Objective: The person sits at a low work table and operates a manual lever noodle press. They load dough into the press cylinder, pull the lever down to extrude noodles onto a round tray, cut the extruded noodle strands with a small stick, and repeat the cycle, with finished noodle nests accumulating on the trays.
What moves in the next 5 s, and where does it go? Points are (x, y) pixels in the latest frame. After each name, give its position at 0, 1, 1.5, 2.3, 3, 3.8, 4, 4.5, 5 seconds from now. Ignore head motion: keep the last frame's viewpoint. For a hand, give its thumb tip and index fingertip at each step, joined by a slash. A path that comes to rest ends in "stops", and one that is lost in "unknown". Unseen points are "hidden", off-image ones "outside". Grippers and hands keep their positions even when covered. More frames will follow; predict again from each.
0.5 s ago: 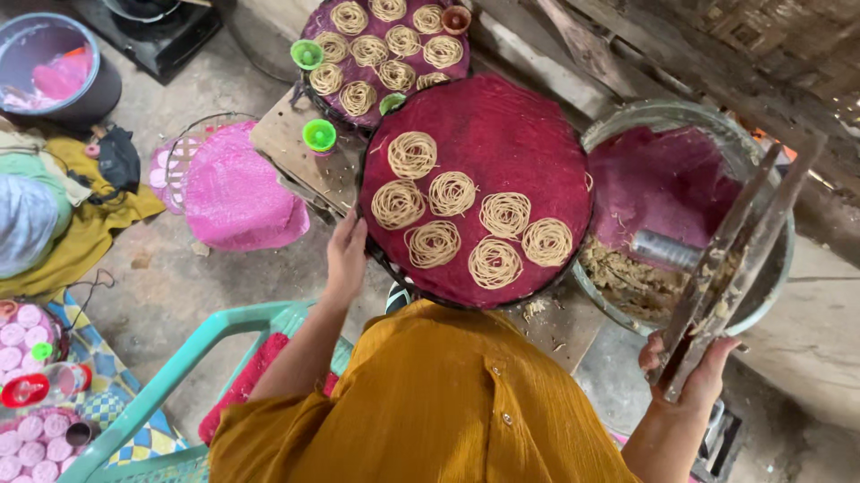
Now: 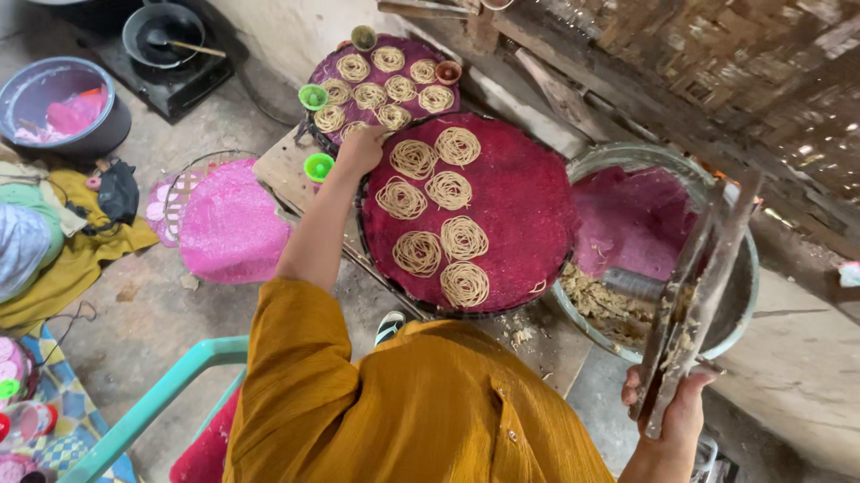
wooden press bar with metal cylinder: (675, 295) (639, 303) (579, 271) (613, 254) (552, 183) (501, 186) (505, 189) (506, 196) (496, 202)
wooden press bar with white plunger: (707, 301) (685, 329) (811, 363) (664, 344) (659, 263) (611, 251) (615, 256) (616, 263) (610, 267)
wooden dough spatula: hidden hidden hidden hidden hidden (646, 350) (632, 352) (686, 357) hidden
left hand: (397, 129)/(389, 106) (610, 289)/(613, 286) (579, 287)/(597, 258) (628, 290)/(636, 267) (588, 218)/(595, 190) (551, 226)/(547, 198) (552, 229)/(549, 201) (555, 238)/(555, 213) (546, 242)/(550, 214)
right hand: (716, 376)/(652, 357) (676, 333)/(706, 310) outside (718, 388)/(713, 385) (619, 341)/(624, 332) (617, 345)/(619, 333) (600, 343)/(610, 343) (658, 352)/(663, 359) (589, 344)/(592, 346)

